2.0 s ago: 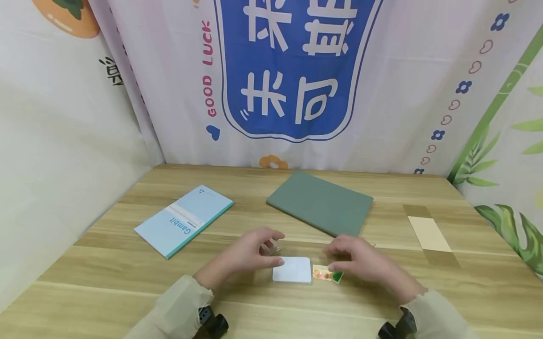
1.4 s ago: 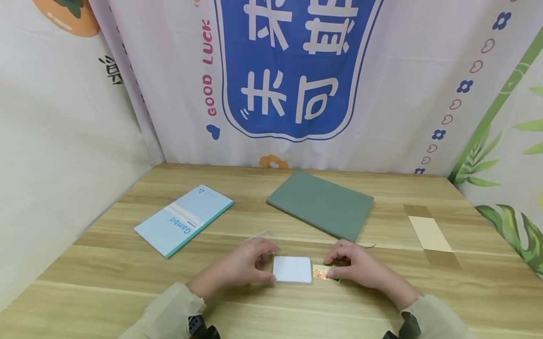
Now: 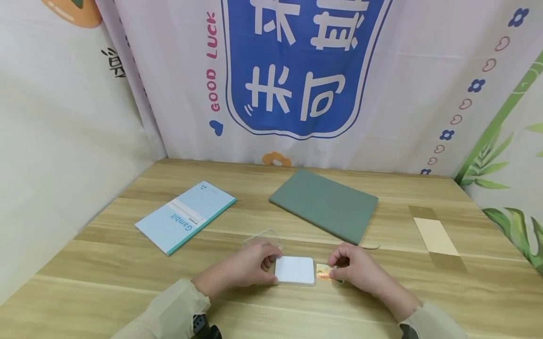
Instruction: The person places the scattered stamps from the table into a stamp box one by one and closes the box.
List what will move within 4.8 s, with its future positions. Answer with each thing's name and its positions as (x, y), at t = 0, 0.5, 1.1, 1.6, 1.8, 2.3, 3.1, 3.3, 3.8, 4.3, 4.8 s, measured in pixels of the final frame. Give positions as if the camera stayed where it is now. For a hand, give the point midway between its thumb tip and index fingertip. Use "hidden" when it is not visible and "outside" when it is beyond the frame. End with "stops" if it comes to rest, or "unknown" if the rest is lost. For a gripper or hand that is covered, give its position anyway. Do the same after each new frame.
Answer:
yellow-orange stamp: (325, 271) (326, 269) (326, 259) (312, 261) (308, 262) (294, 266) (287, 272) stops
green stamp: (340, 281) (340, 281) (340, 281) (340, 281) (340, 281) (340, 281) (340, 281) (340, 281) (338, 273) (336, 266) (338, 265)
right hand: (321, 270) (322, 263) (324, 256) (312, 256) (307, 257) (294, 261) (287, 263) (287, 263) (306, 257) (331, 265) (334, 266)

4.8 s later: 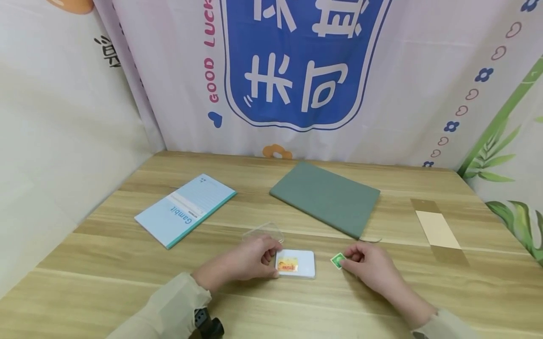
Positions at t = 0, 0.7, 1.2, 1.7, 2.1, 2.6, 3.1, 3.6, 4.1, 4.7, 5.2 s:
green stamp: (339, 261) (340, 262) (340, 262) (343, 261) (338, 256) (325, 257) (311, 262) (306, 264) stops
left hand: (273, 263) (273, 262) (273, 261) (272, 262) (272, 262) (272, 262) (272, 262) (272, 263) (273, 262) (273, 262) (268, 251)
right hand: (334, 259) (335, 260) (336, 259) (338, 256) (333, 251) (320, 251) (306, 254) (301, 257) (301, 258) (300, 256) (294, 232)

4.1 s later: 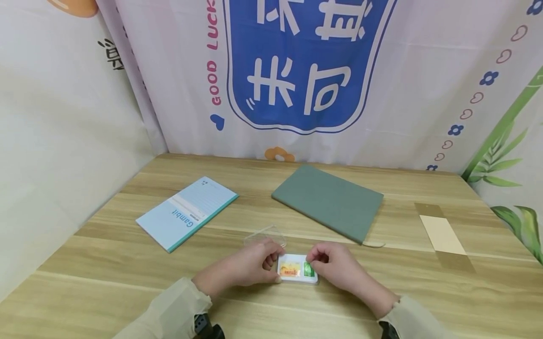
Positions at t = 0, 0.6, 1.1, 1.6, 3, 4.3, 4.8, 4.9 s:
clear plastic box lid: (265, 236) (265, 236) (265, 236) (265, 236) (265, 240) (289, 251) (297, 259) (297, 261)
left hand: (275, 267) (275, 267) (270, 255) (243, 237) (248, 245) (269, 252) (274, 258) (275, 259)
right hand: (303, 263) (303, 261) (296, 236) (274, 227) (269, 235) (296, 247) (302, 259) (302, 261)

